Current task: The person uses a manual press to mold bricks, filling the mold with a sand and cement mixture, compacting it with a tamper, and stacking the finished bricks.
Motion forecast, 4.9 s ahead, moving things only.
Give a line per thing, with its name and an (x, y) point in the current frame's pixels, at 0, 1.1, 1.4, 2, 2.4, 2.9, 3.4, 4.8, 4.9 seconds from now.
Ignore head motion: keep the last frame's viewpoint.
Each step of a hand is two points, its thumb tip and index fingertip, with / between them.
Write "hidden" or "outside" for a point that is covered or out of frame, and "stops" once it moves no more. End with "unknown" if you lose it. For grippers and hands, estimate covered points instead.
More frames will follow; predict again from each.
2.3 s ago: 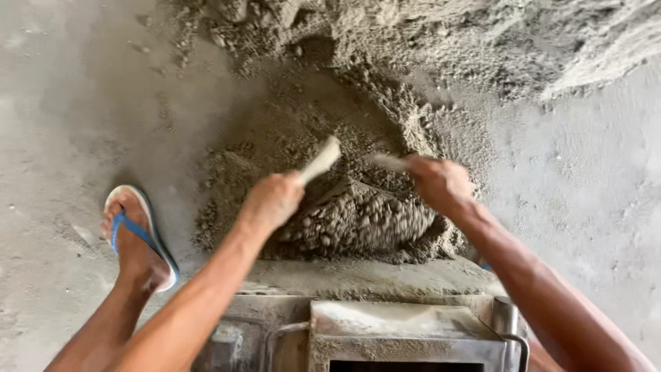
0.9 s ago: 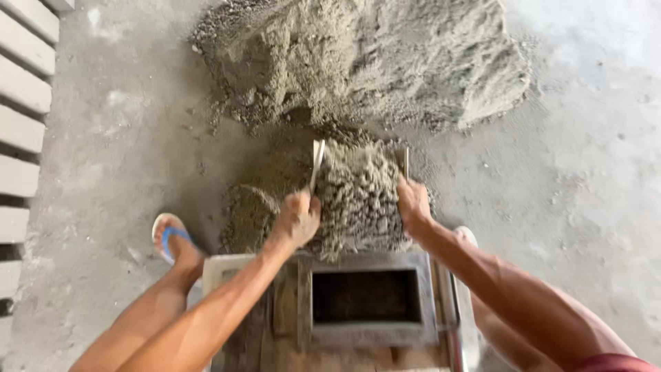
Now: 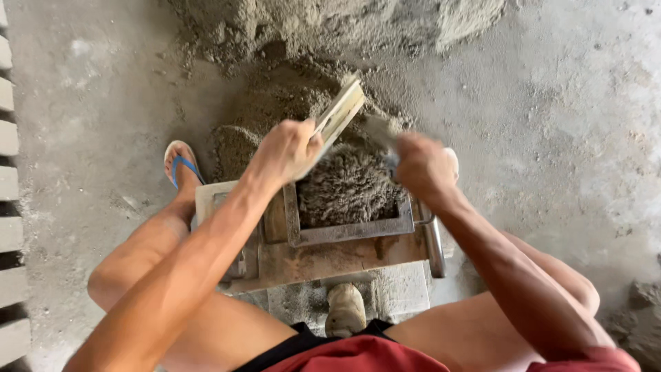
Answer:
light metal scraper plate: (333, 122) (297, 114) (293, 115) (277, 108) (285, 132) (308, 177) (357, 180) (351, 168) (326, 124)
dark metal scraper plate: (380, 132) (335, 154) (333, 163) (342, 153) (331, 169) (370, 170) (356, 217) (358, 221) (373, 193)
left hand: (320, 150)/(313, 155) (287, 127)/(286, 127) (284, 126)/(282, 126) (269, 116)/(266, 116) (279, 173)/(273, 161) (317, 229)/(303, 215) (325, 193)/(351, 190) (314, 183)/(344, 171) (294, 144)/(319, 132)
right hand: (410, 159)/(397, 165) (338, 137)/(341, 139) (335, 143)/(335, 146) (334, 132)/(333, 134) (352, 168)/(333, 157) (401, 208)/(382, 173) (384, 216)/(377, 215) (389, 215)/(386, 217) (400, 185)/(405, 195)

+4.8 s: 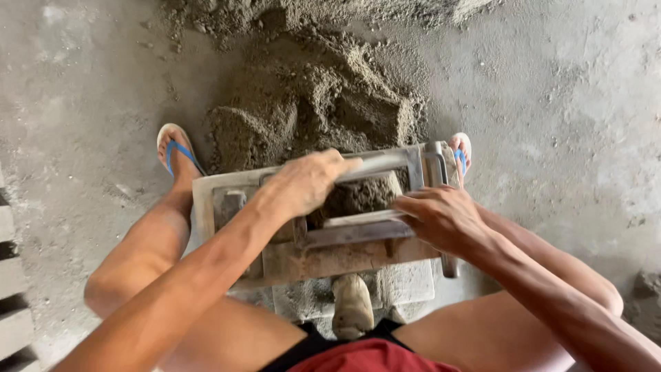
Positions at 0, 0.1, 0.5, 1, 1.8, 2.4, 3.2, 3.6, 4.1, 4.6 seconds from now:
light metal scraper plate: (367, 165) (338, 114) (317, 119) (307, 134) stops
dark metal scraper plate: (370, 218) (387, 188) (353, 117) (372, 123) stops
wooden tamper block: hidden hidden hidden hidden hidden outside (72, 337) (354, 230) (385, 215) (391, 219)
left hand: (325, 185)/(360, 171) (303, 140)/(331, 125) (306, 120)/(302, 126) (259, 145)/(262, 152) (243, 193)/(250, 202) (151, 320)/(153, 316) (77, 344)/(56, 311) (395, 255)/(367, 219) (437, 240)/(412, 207) (445, 240)/(419, 206)
right hand: (409, 219)/(405, 222) (421, 186)/(427, 197) (372, 105)/(361, 102) (443, 137)/(445, 118) (432, 174)/(427, 183) (113, 347)/(126, 333) (115, 312)/(112, 295) (466, 202)/(469, 194) (468, 214)/(469, 208) (447, 256)/(462, 254)

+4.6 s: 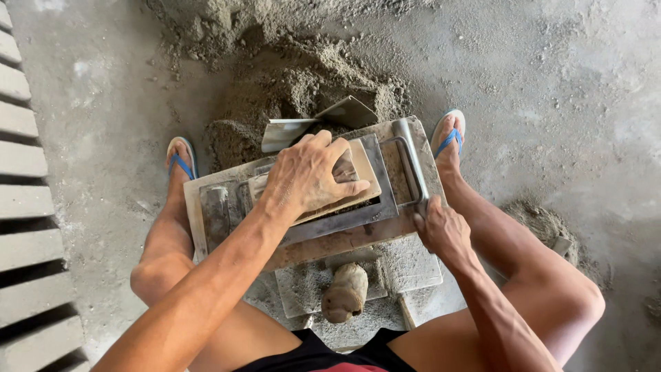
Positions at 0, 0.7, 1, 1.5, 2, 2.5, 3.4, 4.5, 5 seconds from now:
wooden tamper block: (318, 183) (324, 186) (325, 184) (303, 204) (290, 195) (290, 205) (301, 199) (223, 226) outside
steel pipe: (415, 181) (448, 214) (426, 200) (359, 218) (352, 229) (354, 240) (350, 218) (398, 184) (398, 184)
left hand: (365, 193)/(342, 167) (365, 201)/(347, 176) (368, 200)/(344, 179) (307, 239)/(280, 174) (294, 241)/(274, 186) (295, 241)/(277, 185) (290, 238)/(278, 185) (262, 227)/(247, 196) (141, 345)/(107, 333)
right hand: (413, 225)/(432, 222) (451, 191)/(440, 207) (431, 174)/(418, 194) (326, 219)/(337, 230) (315, 219)/(323, 241) (305, 219)/(313, 244) (314, 227)/(326, 242) (285, 225)/(258, 192) (121, 346)/(84, 336)

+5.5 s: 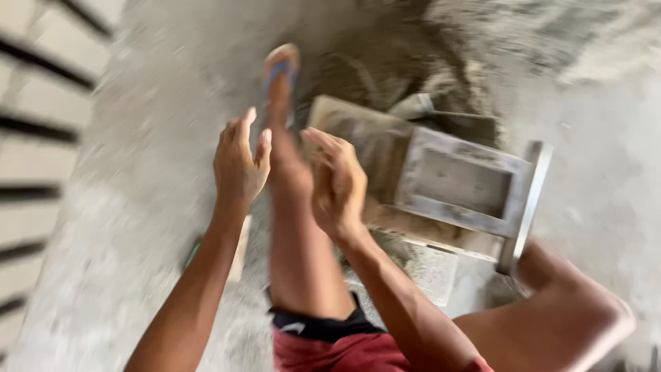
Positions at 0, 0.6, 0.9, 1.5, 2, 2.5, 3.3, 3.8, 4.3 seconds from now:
long rectangular metal scraper: hidden hidden hidden (558, 346) (522, 360) (510, 345) outside (589, 220) (450, 186)
left hand: (273, 146)/(259, 122) (463, 188)/(477, 169) (472, 210)/(467, 171) outside/(650, 326) outside/(627, 363) (658, 364)/(638, 347) (570, 192)/(572, 168) (463, 171)/(467, 145) (406, 128)/(411, 104)
right hand: (330, 164)/(311, 143) (492, 188)/(510, 164) (494, 154)/(527, 132) (581, 348)/(577, 359) (514, 356)/(507, 371) (500, 343)/(493, 350) (647, 292)/outside (551, 234)/(567, 229) (454, 187)/(481, 168)

